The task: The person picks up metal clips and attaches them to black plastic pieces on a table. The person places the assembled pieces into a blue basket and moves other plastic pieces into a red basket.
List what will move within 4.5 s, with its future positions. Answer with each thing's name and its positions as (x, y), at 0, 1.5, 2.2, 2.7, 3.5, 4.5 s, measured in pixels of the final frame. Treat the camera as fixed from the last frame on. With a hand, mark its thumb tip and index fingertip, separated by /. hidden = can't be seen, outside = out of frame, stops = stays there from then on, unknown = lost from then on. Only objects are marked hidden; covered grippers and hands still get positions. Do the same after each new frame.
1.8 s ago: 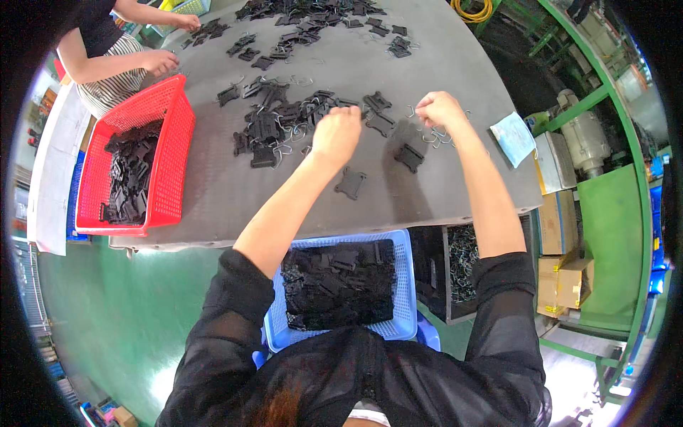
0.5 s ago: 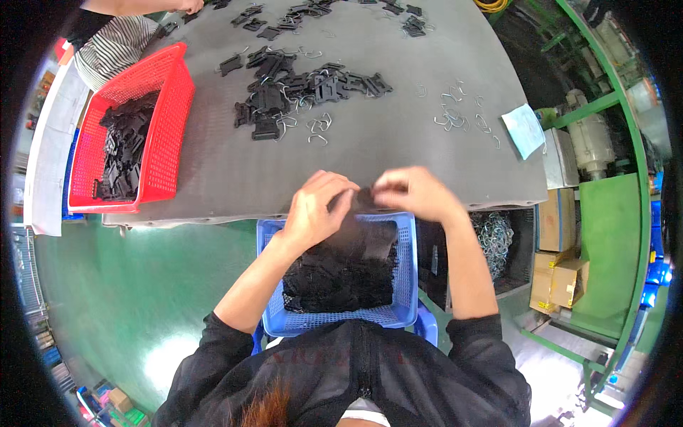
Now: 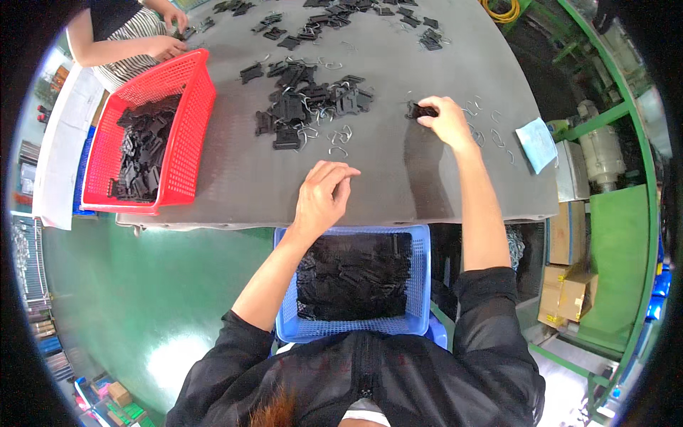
black plastic piece: (422, 110) (408, 133) (408, 133) (408, 133) hidden hidden
bunch of black plastic pieces: (315, 101) (315, 101) (364, 109) (324, 101) stops
left hand: (345, 176)/(354, 172) (344, 101)/(335, 80) (381, 92)/(387, 86) (333, 128)/(346, 119) (353, 122)/(352, 119) (372, 128)/(367, 109)
right hand: (420, 119)/(421, 103) (462, 126)/(471, 114) (456, 139)/(456, 132) (390, 124)/(386, 107) (408, 91)/(408, 84) (367, 98)/(367, 90)

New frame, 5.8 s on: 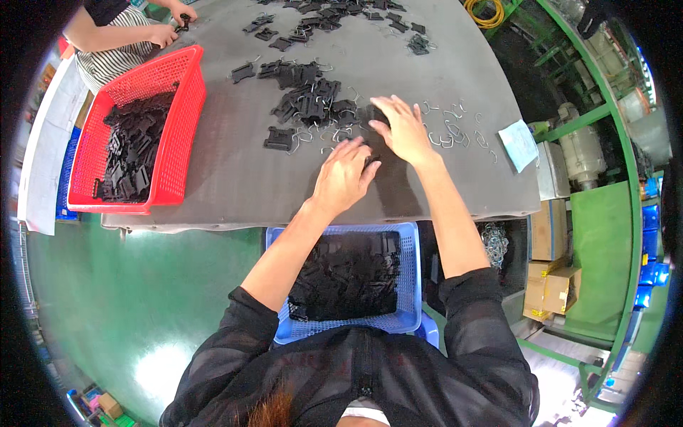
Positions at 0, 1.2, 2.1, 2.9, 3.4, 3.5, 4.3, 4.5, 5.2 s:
bunch of black plastic pieces: (312, 104) (312, 104) (312, 104) (328, 111) (320, 123) (319, 125) (323, 115) (322, 118) (321, 126)
left hand: (375, 165)/(370, 153) (305, 172)/(309, 152) (338, 101)/(347, 92) (282, 98)/(288, 87) (273, 102)/(275, 97) (274, 101)/(276, 98) (291, 119)/(292, 115) (281, 113)/(283, 111) (279, 116)/(277, 112)
right hand: (376, 121)/(378, 105) (351, 256)/(344, 247) (431, 151)/(431, 138) (360, 97)/(357, 97) (382, 104)/(378, 101) (382, 113)/(378, 108) (339, 80)/(338, 77) (336, 95)/(334, 86) (370, 87)/(364, 82)

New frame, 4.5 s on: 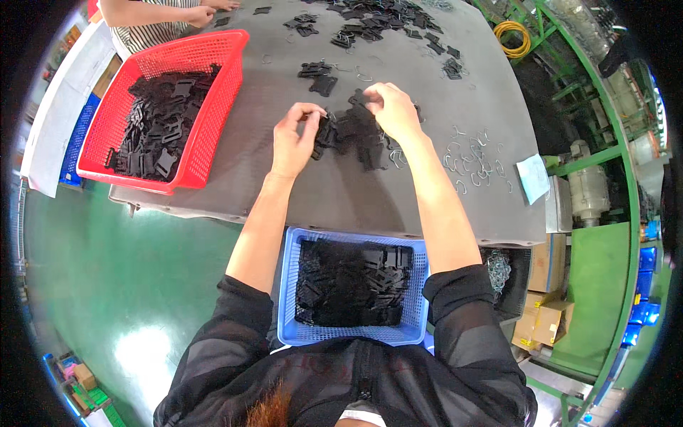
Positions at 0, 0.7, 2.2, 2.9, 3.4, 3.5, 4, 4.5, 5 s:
bunch of black plastic pieces: (352, 126) (350, 134) (363, 142) (368, 147) (368, 151) (367, 154) (350, 162) (358, 174) (379, 231)
black plastic piece: hidden hidden hidden hidden hidden hidden (415, 149) (409, 158) (433, 141)
left hand: (319, 114)/(320, 113) (314, 117)/(313, 113) (336, 132)/(336, 119) (335, 126)/(341, 120) (357, 122)/(360, 120) (358, 126)/(362, 121) (328, 135)/(326, 115) (360, 161)/(358, 131) (375, 247)/(385, 224)
right hand: (371, 106)/(370, 96) (407, 104)/(402, 98) (386, 118)/(386, 130) (403, 155)/(406, 144) (366, 141)/(373, 109) (370, 141)/(369, 123) (369, 189)/(379, 164) (398, 174)/(399, 160) (390, 214)/(390, 200)

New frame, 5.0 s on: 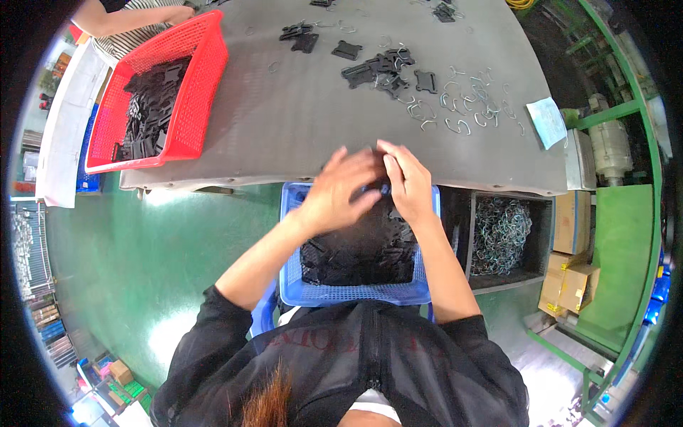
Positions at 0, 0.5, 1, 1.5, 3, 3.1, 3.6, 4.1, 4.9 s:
black plastic piece: (305, 43) (310, 41) (334, 58) hidden hidden hidden hidden hidden hidden
black plastic piece: hidden hidden hidden hidden (338, 78) (326, 72) (321, 74) (311, 60) (356, 70)
metal hook clip: hidden hidden hidden hidden (341, 67) (339, 66) (313, 58) (342, 70) hidden
left hand: (374, 195)/(382, 170) (314, 43)/(304, 30) (329, 37)/(323, 32) (333, 25)/(329, 22) (316, 71)/(322, 56) (314, 68)/(319, 55) (285, 51)/(311, 45) (320, 67)/(318, 56) (359, 103)/(363, 78)
right hand: (386, 158)/(384, 143) (374, 88)/(383, 86) (425, 89)/(431, 92) (457, 111)/(467, 103) (334, 59)/(337, 54) (333, 60)/(335, 54) (321, 52)/(320, 46) (343, 64)/(343, 58) (424, 84)/(421, 69)

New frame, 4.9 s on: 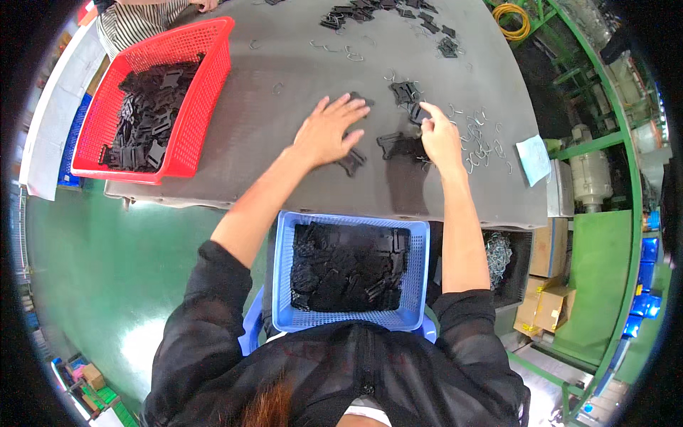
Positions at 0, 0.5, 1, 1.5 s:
black plastic piece: (403, 92) (378, 94) (343, 115) hidden
black plastic piece: (418, 113) (418, 113) (418, 113) (397, 117)
left hand: (359, 135)/(365, 110) (363, 201)/(371, 181) (315, 111)/(318, 96) (358, 155)/(364, 129)
right hand: (422, 121)/(421, 105) (388, 98)/(389, 90) (372, 99)/(368, 89) (393, 126)/(410, 113)

